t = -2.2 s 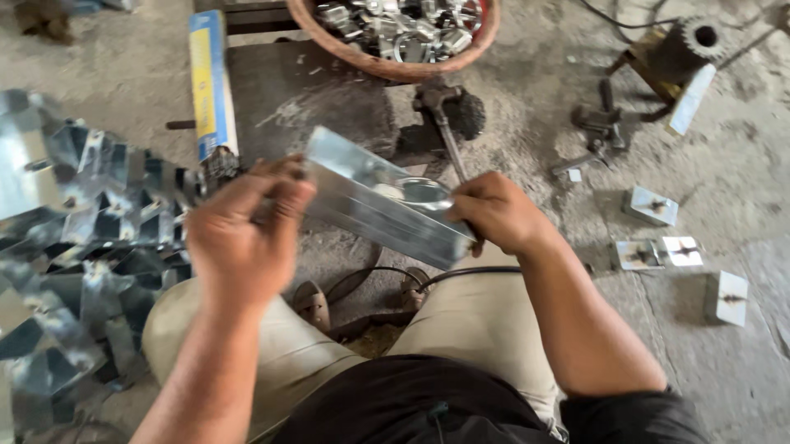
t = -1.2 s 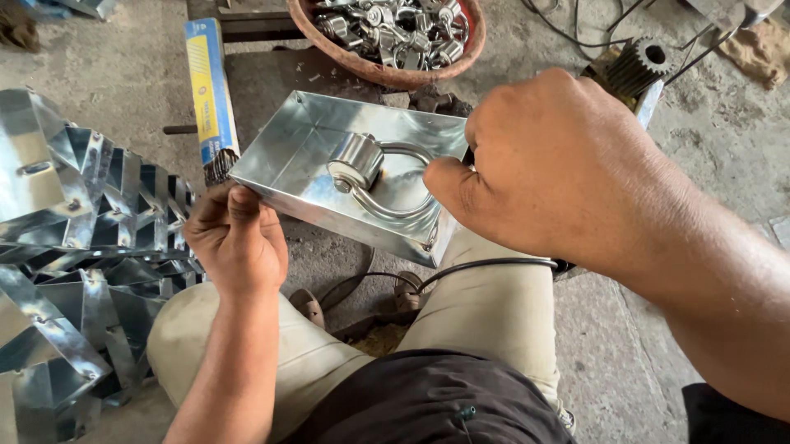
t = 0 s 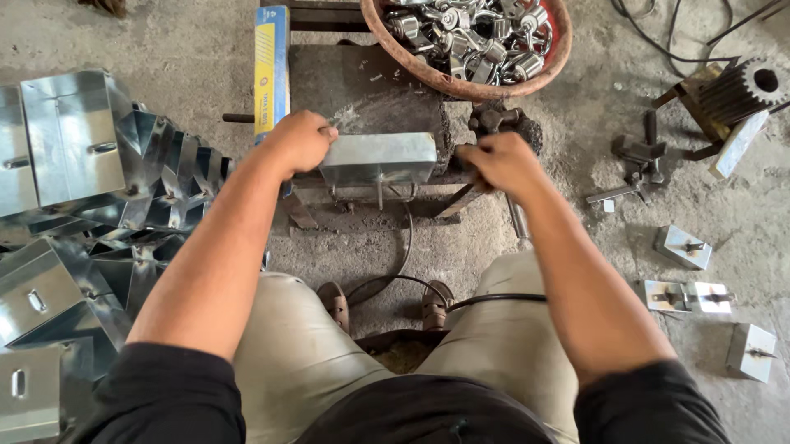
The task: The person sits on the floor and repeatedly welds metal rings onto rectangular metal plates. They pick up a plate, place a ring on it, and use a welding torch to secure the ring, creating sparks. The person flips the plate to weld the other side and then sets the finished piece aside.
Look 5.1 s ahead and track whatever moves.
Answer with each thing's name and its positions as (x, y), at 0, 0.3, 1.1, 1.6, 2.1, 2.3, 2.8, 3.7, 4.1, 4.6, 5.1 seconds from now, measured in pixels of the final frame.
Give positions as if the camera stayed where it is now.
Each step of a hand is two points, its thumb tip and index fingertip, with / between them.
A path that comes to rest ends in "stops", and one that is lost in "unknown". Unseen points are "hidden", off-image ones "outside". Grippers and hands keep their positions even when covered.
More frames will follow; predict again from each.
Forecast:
rectangular sheet-metal box with ring lock: (378, 158) (370, 140) (378, 123) (358, 117) stops
welding electrode holder: hidden (615, 306) (627, 315) (527, 183) (458, 164) (429, 160) (426, 160) (428, 161) (443, 165) (349, 194) (317, 173)
left hand: (335, 129)/(329, 137) (328, 104)/(321, 114) (348, 170)/(330, 80) (343, 323)/(370, 228) (356, 434)/(362, 291) outside/(369, 301) outside/(367, 313) (89, 214)/(221, 176) (228, 171)/(266, 178) (230, 157)/(260, 168) (187, 161)/(220, 165)
right hand: (464, 152)/(472, 171) (621, 225)/(615, 233) (627, 305)/(602, 308) (562, 173)/(524, 169) (437, 171)/(456, 155) (411, 175)/(428, 160) (409, 175)/(424, 161) (413, 177)/(425, 166) (431, 168)/(441, 157) (365, 214)/(360, 179) (341, 199)/(327, 166)

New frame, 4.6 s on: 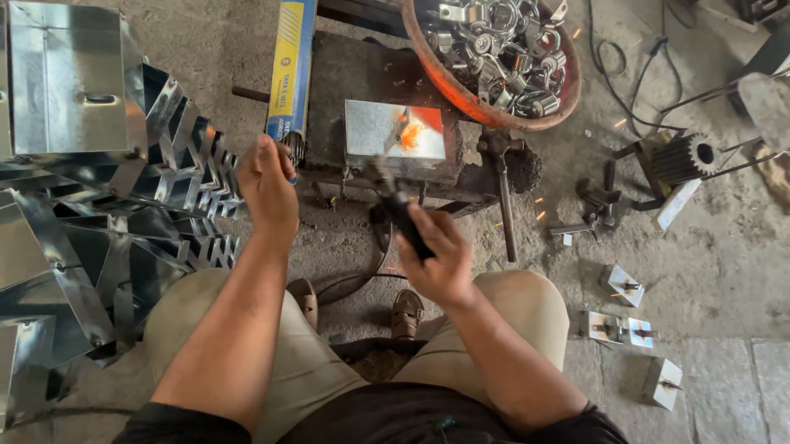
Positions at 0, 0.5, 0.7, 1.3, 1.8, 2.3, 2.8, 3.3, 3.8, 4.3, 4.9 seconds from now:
rectangular sheet-metal box with ring lock: (395, 132) (395, 132) (395, 132) (395, 132) (395, 132) (395, 132) (395, 132) (395, 132) (389, 134) (388, 137) (370, 147)
welding electrode holder: (401, 216) (367, 184) (368, 182) (368, 180) (366, 184) (367, 182) (367, 183) (439, 173) (522, 204) (506, 206) (507, 196)
left hand: (260, 140)/(286, 158) (217, 136)/(248, 147) (215, 135)/(248, 143) (215, 136)/(247, 145) (216, 140)/(250, 149) (215, 136)/(247, 144) (213, 136)/(246, 144) (288, 149)/(267, 113) (338, 176)/(353, 78) (325, 163)/(367, 116) (309, 165)/(327, 137)
right hand: (404, 236)/(415, 203) (374, 213)/(374, 178) (374, 209)/(375, 173) (374, 209)/(377, 170) (374, 211)/(375, 175) (375, 209)/(377, 174) (374, 211)/(378, 175) (428, 194)/(460, 158) (537, 211)/(524, 195) (512, 213)/(509, 190) (492, 211)/(512, 183)

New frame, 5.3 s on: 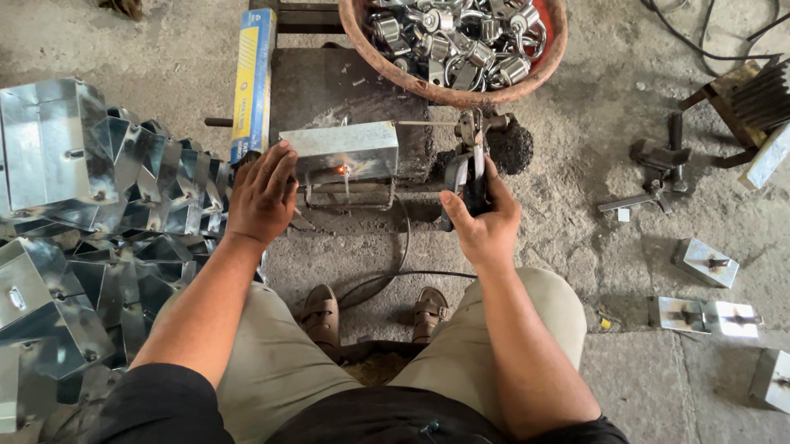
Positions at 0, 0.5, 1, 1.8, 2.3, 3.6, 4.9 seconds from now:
welding electrode holder: (469, 170) (465, 169) (474, 170) (478, 170) (483, 166) (633, 341) (430, 201)
left hand: (292, 182)/(292, 154) (291, 183)/(292, 153) (293, 184)/(294, 153) (291, 182)/(293, 155) (292, 176)/(288, 152) (309, 195)/(281, 112) (305, 196)/(265, 106)
right hand: (445, 194)/(478, 156) (441, 192)/(465, 157) (449, 194)/(479, 159) (453, 193)/(482, 157) (456, 191)/(482, 158) (661, 333)/(637, 323) (403, 223)/(442, 187)

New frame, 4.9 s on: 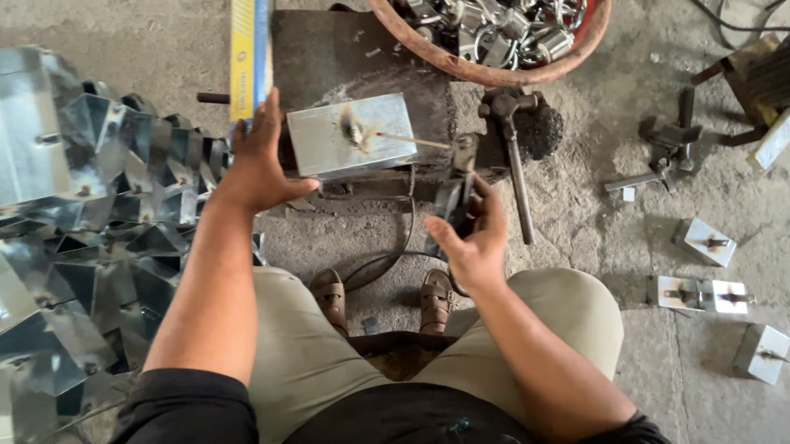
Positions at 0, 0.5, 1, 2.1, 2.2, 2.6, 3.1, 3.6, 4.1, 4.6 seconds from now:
rectangular sheet-metal box with ring lock: (352, 136) (330, 131) hidden (727, 265) stops
welding electrode holder: (457, 195) (547, 215) (587, 329) hidden hidden hidden hidden (639, 366) stops
slotted rectangular sheet-metal box: (12, 312) (12, 312) (12, 312) (12, 312) (12, 312) (74, 338) (67, 341) (357, 167) (367, 200) (380, 196)
left hand: (314, 188)/(267, 89) (301, 185)/(241, 85) unknown
right hand: (429, 220)/(466, 178) (540, 224)/(532, 197) (587, 321)/(556, 327) (574, 212)/(571, 232) (516, 197)/(512, 208) (420, 206)/(427, 217) (410, 205)/(418, 218) (433, 191)/(437, 208) (428, 206)/(430, 195) (427, 196)/(425, 188)

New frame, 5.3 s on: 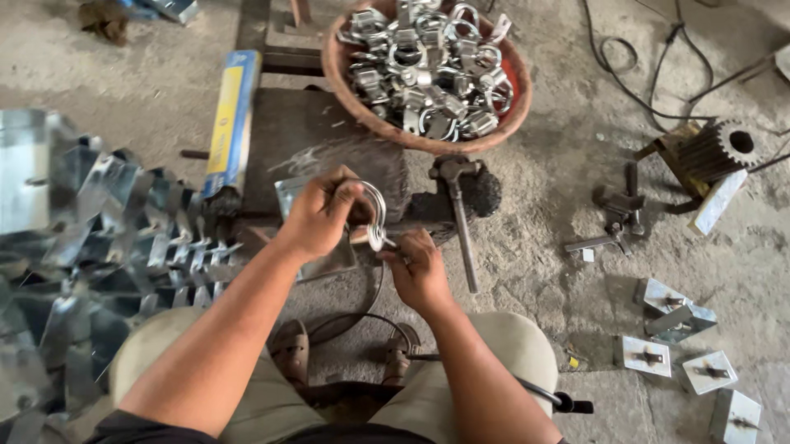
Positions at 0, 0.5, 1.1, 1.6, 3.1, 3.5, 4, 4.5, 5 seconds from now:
slotted rectangular sheet-metal box: (315, 234) (315, 234) (315, 234) (315, 234) (328, 242) (314, 161) (323, 165) (323, 179) (322, 172)
shiny metal ring lock: (369, 216) (327, 205) (337, 197) (336, 207) (342, 224) hidden hidden hidden hidden
metal hammer: (459, 210) (468, 204) (441, 199) (354, 250) (453, 226) (457, 234) (465, 219) stops
left hand: (360, 183)/(361, 199) (325, 178)/(323, 175) (339, 172)/(334, 168) (338, 185)/(337, 175) (339, 207)/(330, 183) (335, 208)/(332, 200) (328, 145)/(325, 136) (326, 159)/(324, 156) (319, 154)/(316, 147)
right hand: (384, 252)/(389, 244) (463, 240)/(493, 214) (457, 265)/(471, 253) (390, 300)/(398, 272) (470, 277)/(486, 255) (476, 276)/(492, 255) (476, 264)/(485, 246) (488, 270)/(517, 245) (585, 392)/(574, 401)

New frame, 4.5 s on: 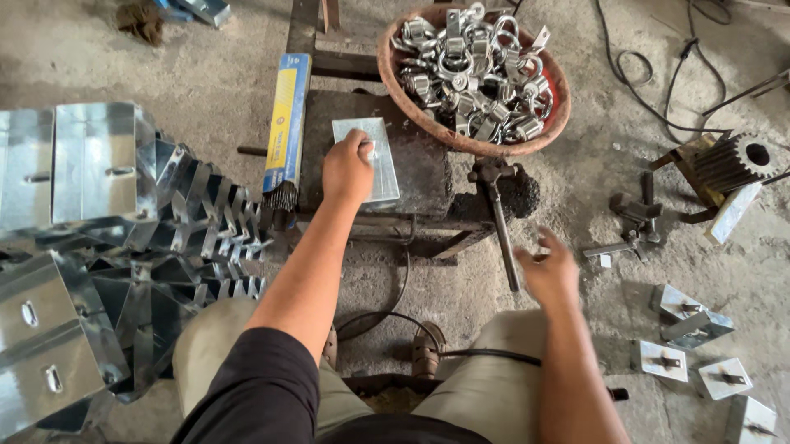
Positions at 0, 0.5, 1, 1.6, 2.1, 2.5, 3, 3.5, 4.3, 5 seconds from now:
welding electrode holder: (617, 395) (603, 376) (646, 263) (453, 191) (431, 193) (429, 188) (426, 188) (426, 184) (430, 187) (475, 189)
left hand: (367, 142)/(365, 140) (361, 138)/(358, 131) (360, 140)/(358, 136) (351, 141)/(350, 137) (350, 141)/(351, 136) (351, 139)/(349, 136) (348, 139)/(345, 135) (321, 136)/(324, 128) (345, 140)/(338, 132) (341, 154)/(312, 144)
right hand: (519, 252)/(545, 229) (605, 370)/(594, 380) (642, 261)/(658, 246) (424, 209)/(440, 189) (407, 209)/(425, 180) (407, 208)/(419, 185) (404, 206)/(416, 185) (399, 209)/(415, 182) (400, 211)/(418, 183) (432, 202)/(460, 172)

